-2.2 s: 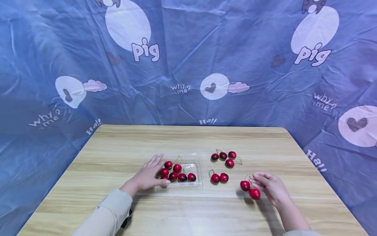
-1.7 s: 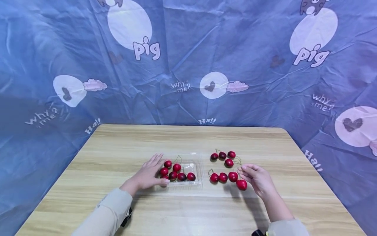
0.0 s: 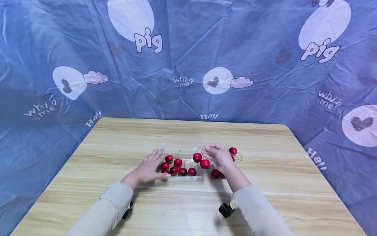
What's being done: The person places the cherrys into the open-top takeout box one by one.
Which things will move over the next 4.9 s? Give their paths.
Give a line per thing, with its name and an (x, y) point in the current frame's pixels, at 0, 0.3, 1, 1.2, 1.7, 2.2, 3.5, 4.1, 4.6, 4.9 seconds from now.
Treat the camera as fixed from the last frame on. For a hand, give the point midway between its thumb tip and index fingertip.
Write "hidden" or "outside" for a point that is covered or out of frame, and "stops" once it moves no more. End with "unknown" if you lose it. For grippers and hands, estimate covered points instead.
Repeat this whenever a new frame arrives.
pair of red cherries: (201, 161) (199, 160) (192, 159) (191, 161) stops
right hand: (209, 148) (207, 147) (198, 147) (195, 149) (192, 152) (192, 154) (205, 151) (213, 153) (218, 158) (219, 161)

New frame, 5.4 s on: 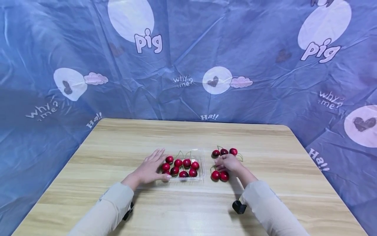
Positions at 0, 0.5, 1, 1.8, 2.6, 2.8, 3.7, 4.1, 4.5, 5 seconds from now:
pair of red cherries: (220, 176) (220, 176) (220, 178) (216, 171) (201, 164) (197, 164) (185, 165) (181, 164) stops
right hand: (219, 163) (218, 165) (218, 167) (217, 159) (206, 151) (202, 151) (192, 152) (188, 152) stops

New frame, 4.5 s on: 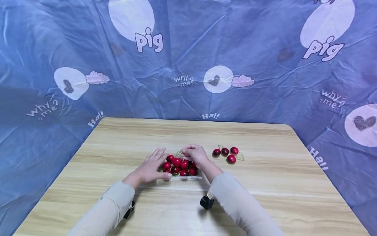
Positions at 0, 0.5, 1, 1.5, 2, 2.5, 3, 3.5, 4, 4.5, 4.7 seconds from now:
right hand: (185, 152) (186, 151) (186, 150) (192, 149) (203, 148) (215, 149) (227, 151) (239, 152) (249, 153) (252, 153) (252, 153)

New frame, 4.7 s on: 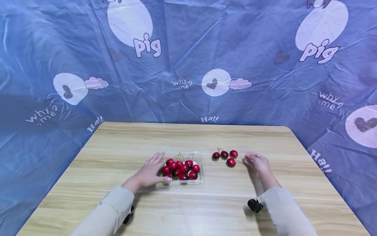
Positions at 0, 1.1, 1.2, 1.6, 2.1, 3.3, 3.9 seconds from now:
pair of red cherries: (233, 158) (231, 159) (231, 159) (231, 159) (234, 158) (224, 154) (214, 155)
right hand: (252, 155) (245, 159) (245, 160) (246, 161) (248, 159) (241, 155) (230, 154)

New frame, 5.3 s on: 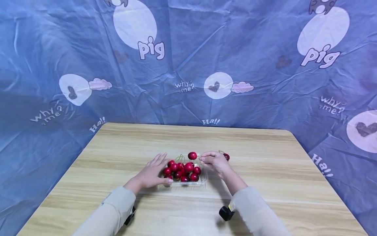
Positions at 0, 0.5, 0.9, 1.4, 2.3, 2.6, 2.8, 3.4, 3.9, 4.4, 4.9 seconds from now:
pair of red cherries: (191, 162) (186, 164) (182, 167) (181, 171) stops
right hand: (205, 159) (200, 160) (196, 162) (194, 165) (194, 165) (197, 162) (200, 160) (213, 154) (222, 149) (228, 145) (231, 145)

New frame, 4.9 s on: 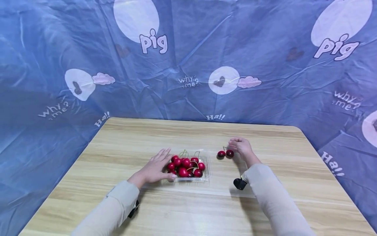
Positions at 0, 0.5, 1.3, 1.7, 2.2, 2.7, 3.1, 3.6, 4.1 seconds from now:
pair of dark red cherries: (226, 154) (225, 156) (224, 161) (225, 158) (221, 157) (213, 156) (206, 163) (199, 167) (196, 169)
right hand: (235, 142) (233, 146) (231, 150) (232, 150) (229, 146) (222, 144) (213, 150) (205, 156) (202, 158)

